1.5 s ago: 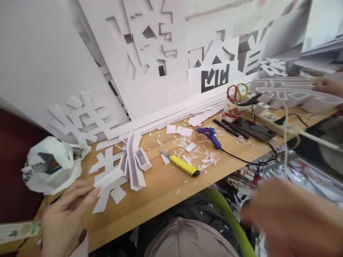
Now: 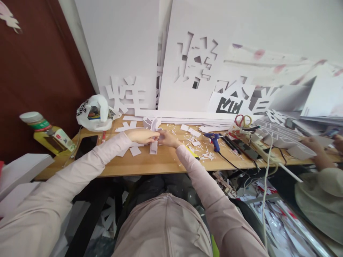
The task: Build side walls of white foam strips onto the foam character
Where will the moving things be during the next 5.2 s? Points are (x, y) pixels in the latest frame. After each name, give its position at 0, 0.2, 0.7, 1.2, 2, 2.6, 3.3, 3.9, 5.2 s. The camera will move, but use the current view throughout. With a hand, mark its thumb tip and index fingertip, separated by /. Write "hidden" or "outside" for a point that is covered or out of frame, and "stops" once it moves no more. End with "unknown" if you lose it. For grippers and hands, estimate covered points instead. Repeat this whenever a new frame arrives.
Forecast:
left hand: (153, 141)/(155, 143) (154, 140)/(155, 142) (153, 142)/(154, 143) (152, 143)/(153, 145) (153, 145)/(154, 149) (153, 145)/(154, 149) (153, 145)/(155, 149) (150, 138)/(153, 140) (152, 156)/(156, 148)
right hand: (154, 142)/(152, 139) (155, 142)/(152, 138) (155, 142)/(152, 137) (155, 143)/(151, 137) (155, 143)/(152, 137) (154, 143)/(151, 136) (154, 143)/(151, 136) (168, 145)/(164, 141) (162, 158)/(156, 151)

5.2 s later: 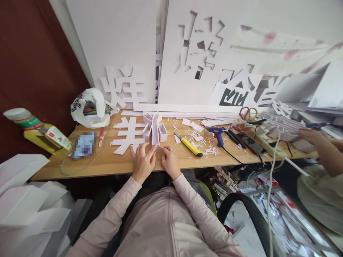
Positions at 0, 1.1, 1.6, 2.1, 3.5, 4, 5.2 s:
left hand: (154, 153)/(157, 144) (152, 152)/(152, 149) (152, 151)/(152, 150) (153, 141)/(155, 142) (155, 143)/(156, 145) (154, 142)/(156, 145) (145, 128)/(140, 142)
right hand: (164, 155)/(158, 147) (160, 153)/(157, 151) (160, 153)/(157, 151) (159, 152)/(157, 149) (160, 150)/(157, 149) (160, 150)/(157, 150) (162, 138)/(163, 145)

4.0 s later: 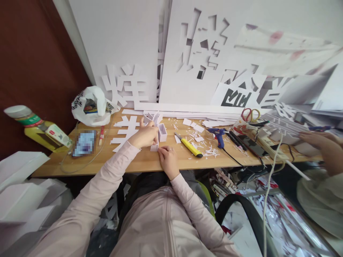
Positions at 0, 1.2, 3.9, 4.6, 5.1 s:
thin white foam sliver: hidden hidden (178, 121) (162, 131) (161, 144)
left hand: (154, 142)/(156, 145) (144, 128)/(139, 142) unknown
right hand: (160, 150)/(156, 149) (162, 138)/(162, 145) (182, 123)/(180, 122) (167, 136)/(163, 138) (163, 148)/(160, 144)

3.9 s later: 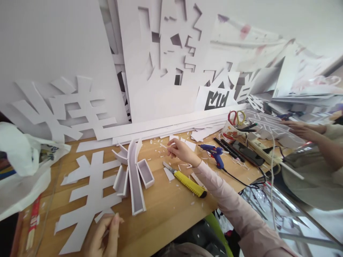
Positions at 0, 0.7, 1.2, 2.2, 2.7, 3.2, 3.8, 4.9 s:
thin white foam sliver: (163, 146) (145, 189) (147, 210) (144, 213) (144, 219) (145, 222) (140, 223) (136, 221)
right hand: (168, 148)/(166, 147) (154, 197)/(148, 201) (152, 219)/(146, 208) (150, 226)/(146, 218) (151, 231)/(147, 222) (152, 230)/(147, 225) (145, 231)/(142, 222) (142, 227)/(142, 219)

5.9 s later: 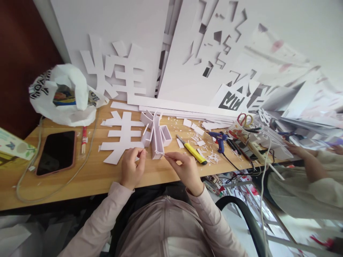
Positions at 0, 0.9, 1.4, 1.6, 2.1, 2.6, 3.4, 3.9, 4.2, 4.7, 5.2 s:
thin white foam sliver: (161, 153) (162, 154) (162, 156) (162, 157) (162, 158) (158, 178) (226, 141) (195, 147) (178, 137) (166, 138) (167, 138)
left hand: (143, 151)/(145, 157) (144, 151)/(145, 157) (144, 151)/(145, 158) (144, 152)/(145, 157) (144, 152)/(145, 157) (138, 150)/(142, 157) (154, 153)/(160, 147) (161, 153)/(163, 152) (163, 150)/(161, 153) (160, 148)/(163, 154) (159, 148)/(163, 155)
right hand: (167, 157)/(163, 156) (167, 158)/(165, 158) (166, 158)/(165, 158) (165, 159)/(165, 159) (165, 160)/(165, 160) (163, 178)/(163, 177) (223, 143)/(221, 147) (198, 147)/(195, 154) (185, 139)/(182, 145) (173, 140)/(168, 143) (173, 141)/(171, 145)

